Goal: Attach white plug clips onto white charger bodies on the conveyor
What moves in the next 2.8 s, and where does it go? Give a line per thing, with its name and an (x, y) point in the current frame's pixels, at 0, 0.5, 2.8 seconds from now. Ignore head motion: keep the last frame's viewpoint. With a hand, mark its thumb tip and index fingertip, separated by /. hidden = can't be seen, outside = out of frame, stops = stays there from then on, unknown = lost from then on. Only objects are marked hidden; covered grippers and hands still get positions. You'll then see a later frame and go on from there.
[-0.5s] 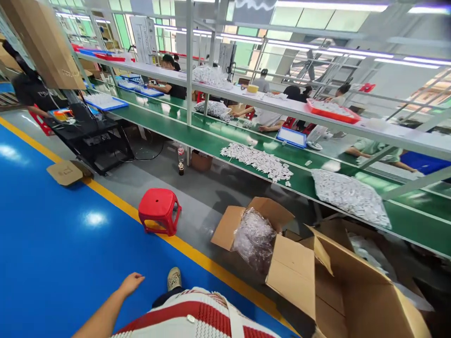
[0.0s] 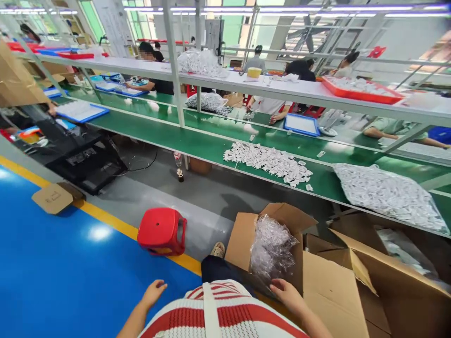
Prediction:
left hand: (170, 280)/(167, 277) (185, 199)/(184, 199) (222, 136)/(215, 134)
right hand: (270, 283)/(270, 282) (269, 216)/(267, 217) (299, 138)/(301, 142)

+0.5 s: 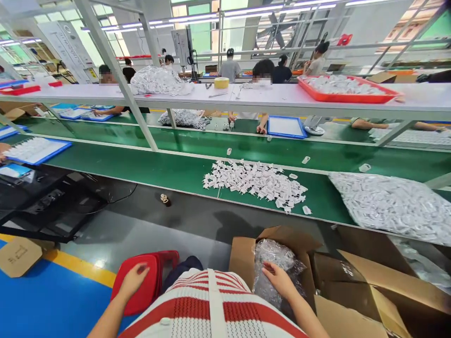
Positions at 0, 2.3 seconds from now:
left hand: (152, 264)/(151, 264) (198, 160)/(190, 159)
right hand: (263, 268)/(261, 265) (285, 148)/(287, 151)

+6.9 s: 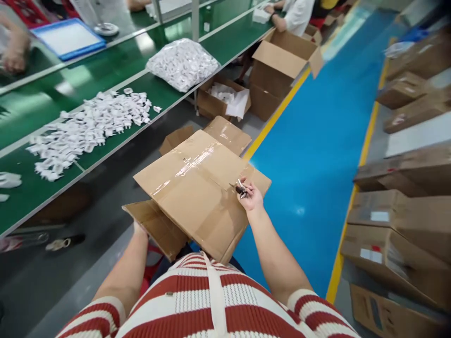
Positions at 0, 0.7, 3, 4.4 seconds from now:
large brown cardboard box: (199, 194) (216, 188) (211, 158) (217, 154)
small black snips: (242, 189) (217, 196) (211, 156) hidden
left hand: (132, 208)/(154, 204) (211, 194)/(207, 190) (190, 162)/(180, 162) (210, 156)/(203, 148)
right hand: (248, 182)/(244, 179) (223, 186)/(219, 188) (211, 155)/(212, 158) unknown

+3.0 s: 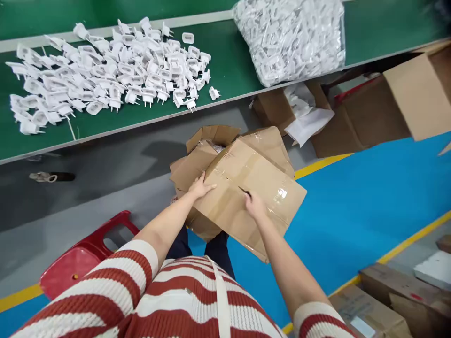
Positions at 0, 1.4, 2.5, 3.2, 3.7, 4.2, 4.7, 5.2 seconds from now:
large brown cardboard box: (243, 195) (255, 198) (280, 252) outside outside outside outside outside
small black snips: (246, 192) hidden (304, 246) outside outside outside outside outside
left hand: (216, 185)/(203, 171) (245, 195)/(242, 177) (328, 324)/(305, 308) outside outside/(210, 321) outside outside outside

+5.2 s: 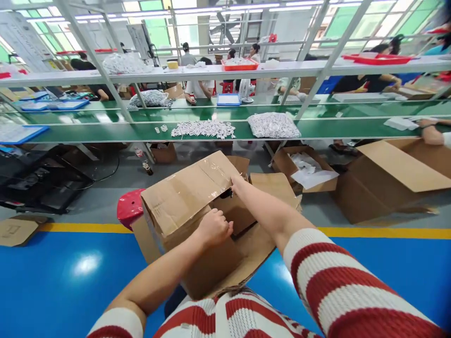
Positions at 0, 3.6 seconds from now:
large brown cardboard box: (208, 225) (76, 310)
left hand: (232, 225)/(225, 232) outside
right hand: (219, 170)/(221, 173) (112, 257)/(118, 249)

